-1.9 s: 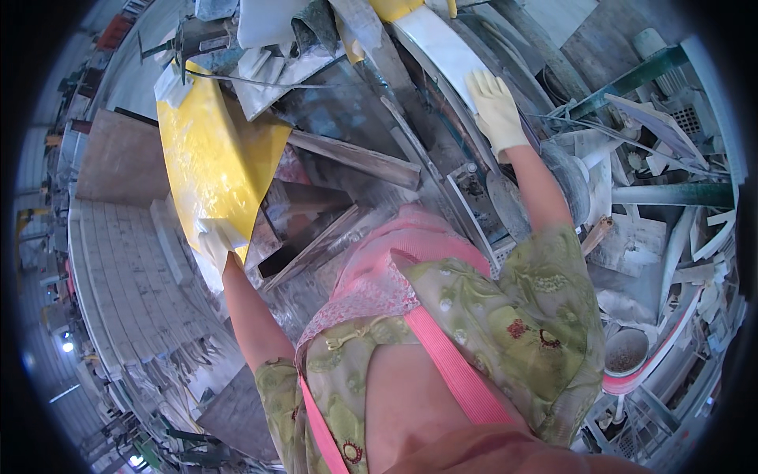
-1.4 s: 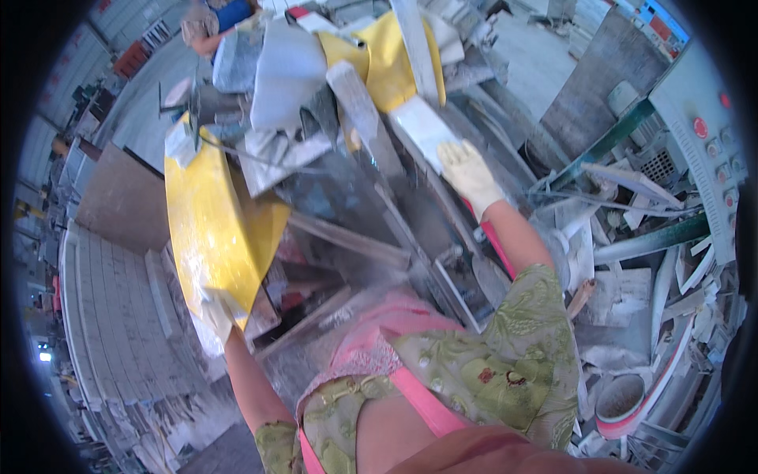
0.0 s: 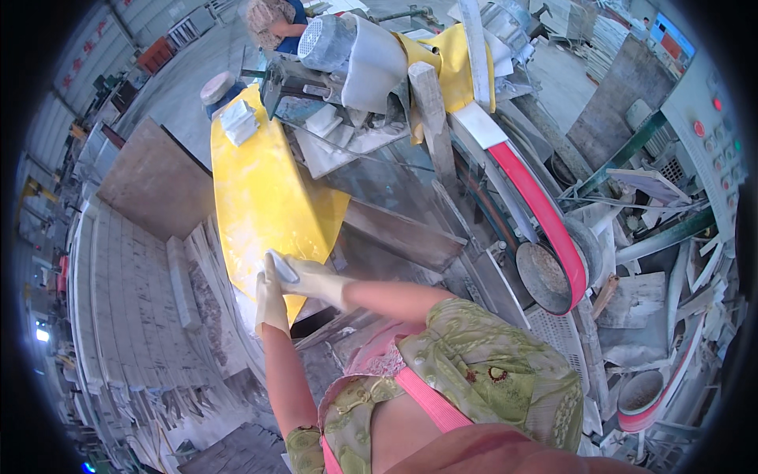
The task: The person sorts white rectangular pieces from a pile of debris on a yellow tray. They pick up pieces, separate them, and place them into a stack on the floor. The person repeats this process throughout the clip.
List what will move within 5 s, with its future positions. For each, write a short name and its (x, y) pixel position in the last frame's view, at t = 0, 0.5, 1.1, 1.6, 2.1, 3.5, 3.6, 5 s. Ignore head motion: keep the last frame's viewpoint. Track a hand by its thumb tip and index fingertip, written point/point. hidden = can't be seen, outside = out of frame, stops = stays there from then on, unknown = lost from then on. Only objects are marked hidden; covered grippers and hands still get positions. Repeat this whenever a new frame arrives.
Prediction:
stack of white square tiles: (271, 271) (282, 277) (277, 287) (280, 277) (277, 279) (284, 273) stops
white square tile: (478, 124) (478, 124) (477, 132) (504, 166) (514, 174) (354, 206) (338, 215) hidden
left hand: (274, 258)/(276, 267) (279, 266)/(261, 269) (272, 276)/(249, 282) (274, 270)/(259, 268) (268, 270)/(259, 271) (278, 264)/(264, 268) (279, 261)/(266, 265) (280, 260)/(259, 268)
right hand: (276, 283)/(285, 264) (455, 135)/(452, 137) (453, 125)/(470, 108) (495, 176)/(508, 155) (528, 209)/(519, 187) (356, 204)/(352, 207) (329, 220)/(323, 218) (447, 122)/(469, 108)

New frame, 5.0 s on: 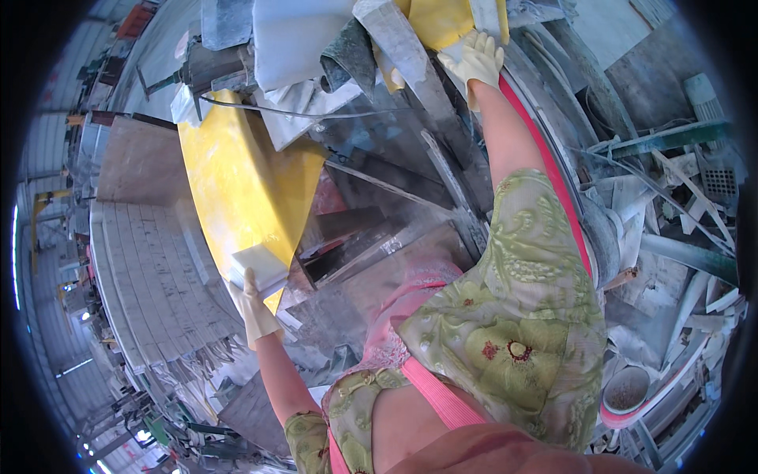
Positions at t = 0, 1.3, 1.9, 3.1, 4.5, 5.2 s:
stack of white square tiles: (258, 267) (255, 265) (259, 265) (239, 248) hidden (537, 404)
white square tile: (463, 57) (382, 143) (263, 253) hidden hidden hidden
white square tile: hidden hidden hidden (547, 375) (543, 363) (572, 369)
left hand: (248, 268)/(237, 267) (252, 261)/(248, 261) (245, 263)/(244, 261) (235, 245)/(232, 240) (535, 348)/(546, 364) (563, 377)/(566, 365)
right hand: (440, 57)/(472, 36) (396, 146)/(393, 134) (280, 283)/(272, 240) (476, 318)/(476, 312) (523, 436)/(538, 435) (537, 422)/(551, 426)

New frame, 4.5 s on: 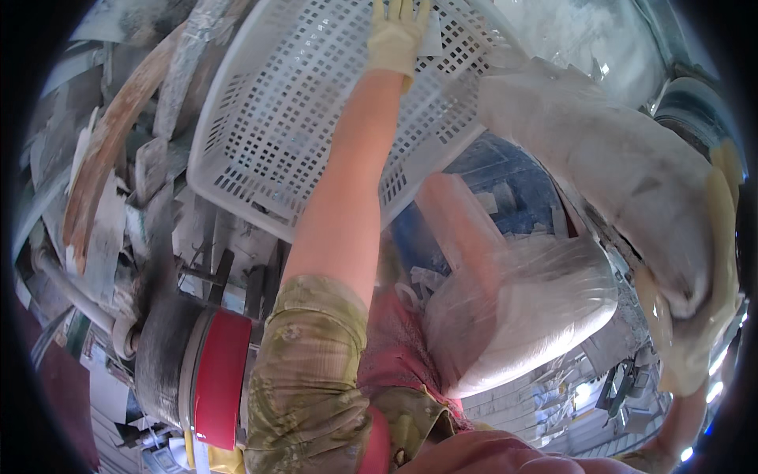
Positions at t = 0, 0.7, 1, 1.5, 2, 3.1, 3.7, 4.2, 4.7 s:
stack of white square tiles: hidden (562, 121) (412, 339) (289, 450) (328, 462) (404, 463) (401, 444) (387, 451) (398, 458)
white square tile: (426, 33) (271, 397) outside outside (320, 461) (393, 457) (393, 457) hidden hidden
white square tile: hidden hidden hidden hidden hidden (355, 458) (371, 449) (376, 444) (393, 452)
left hand: (407, 48)/(430, 3) (320, 379)/(293, 266) outside outside/(295, 472) (336, 466)/(319, 451) (411, 468)/(412, 455) (420, 448)/(420, 435) (381, 465)/(388, 451) (396, 465)/(401, 455)
right hand: (673, 232)/(700, 172) (643, 162)/(672, 69) (550, 200)/outside (256, 445)/(259, 422) (298, 453)/(292, 440) (362, 461)/(354, 454) (381, 449)/(371, 446) (389, 444)/(370, 442) (409, 449)/(389, 451)

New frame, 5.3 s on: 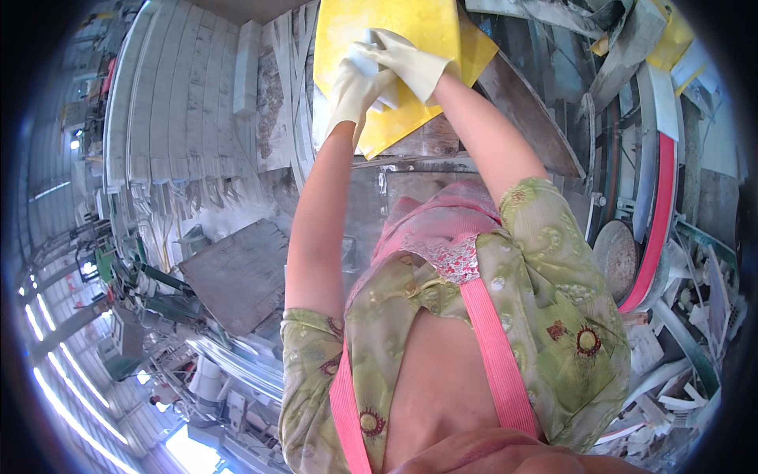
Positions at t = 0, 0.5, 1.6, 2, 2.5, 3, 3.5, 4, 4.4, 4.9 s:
stack of white square tiles: (370, 69) (374, 77) (377, 95) (377, 100) (387, 69) (385, 73) (374, 73) (363, 73) (354, 73) (387, 79)
white square tile: (666, 114) hidden (668, 132) (677, 130) (407, 73) hidden hidden hidden hidden hidden
white square tile: (508, 171) (508, 171) (508, 171) (508, 171) (508, 171) (508, 171) (508, 171) (513, 172) (524, 185) (478, 104)
left hand: (389, 75)/(356, 70) (379, 67)/(353, 63) (365, 74)/(327, 64) (378, 55)/(341, 41) (391, 73)/(383, 49) (380, 65)/(356, 49) (314, 55)/(282, 55) (294, 56)/(267, 59) (338, 72)/(314, 59) (377, 80)/(353, 65)
right hand: (365, 55)/(363, 39) (438, 71)/(435, 50) (658, 135)/(660, 112) (688, 135)/(680, 129) (413, 74)/(416, 69) (520, 190)/(514, 186) (508, 187)/(507, 190) (514, 172)/(517, 177) (528, 195)/(528, 188) (472, 120)/(468, 113)

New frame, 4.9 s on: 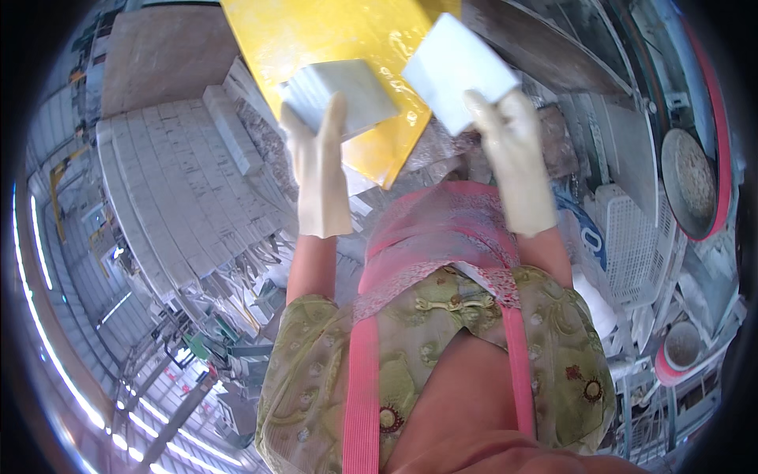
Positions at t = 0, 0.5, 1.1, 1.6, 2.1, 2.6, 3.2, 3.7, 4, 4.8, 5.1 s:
stack of white square tiles: (340, 98) (330, 102) hidden hidden hidden hidden (311, 129) (348, 93) (362, 86) stops
pair of white square tiles: (506, 79) (506, 79) (506, 79) (477, 70) (499, 86) (493, 83) (550, 120) outside outside outside outside
left hand: (328, 108)/(297, 103) (330, 104)/(289, 95) (319, 142)/(281, 147) (309, 185)/(280, 192) (296, 184)/(269, 187) (286, 188)/(260, 189) (303, 152)/(274, 134) (381, 95)/(325, 82) (394, 89)/(325, 80) stops
right hand: (461, 98)/(454, 88) (446, 135)/(442, 103) (508, 82)/(505, 83) (489, 72)/(487, 73) (508, 86)/(510, 86) (497, 88)/(505, 89) (555, 126)/(563, 124) (475, 1)/outside outside outside outside

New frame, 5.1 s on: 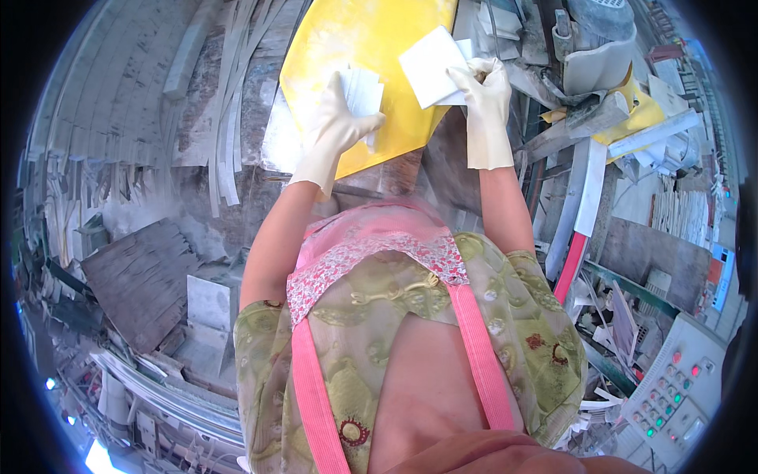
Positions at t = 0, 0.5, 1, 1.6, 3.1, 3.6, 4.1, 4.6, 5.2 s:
stack of white square tiles: (360, 97) (359, 97) (355, 92) (341, 99) (340, 91) (340, 88) (335, 87) (329, 95) (330, 97)
pair of white square tiles: (436, 68) (431, 72) (410, 138) (369, 111) hidden hidden hidden hidden hidden
left hand: (379, 119)/(338, 77) (375, 115)/(337, 73) (374, 114)/(337, 70) (364, 100)/(325, 77) (364, 111)/(291, 74) (360, 115)/(297, 71) (360, 113)/(299, 68) (364, 128)/(292, 114) (370, 102)/(289, 113)
right hand: (447, 68)/(469, 63) (442, 75)/(461, 69) (428, 134)/(424, 118) (380, 89)/(377, 82) (340, 135)/(375, 77) (354, 56)/(338, 43) (324, 61)/(312, 59) (325, 63)/(314, 64) (333, 65)/(318, 60)

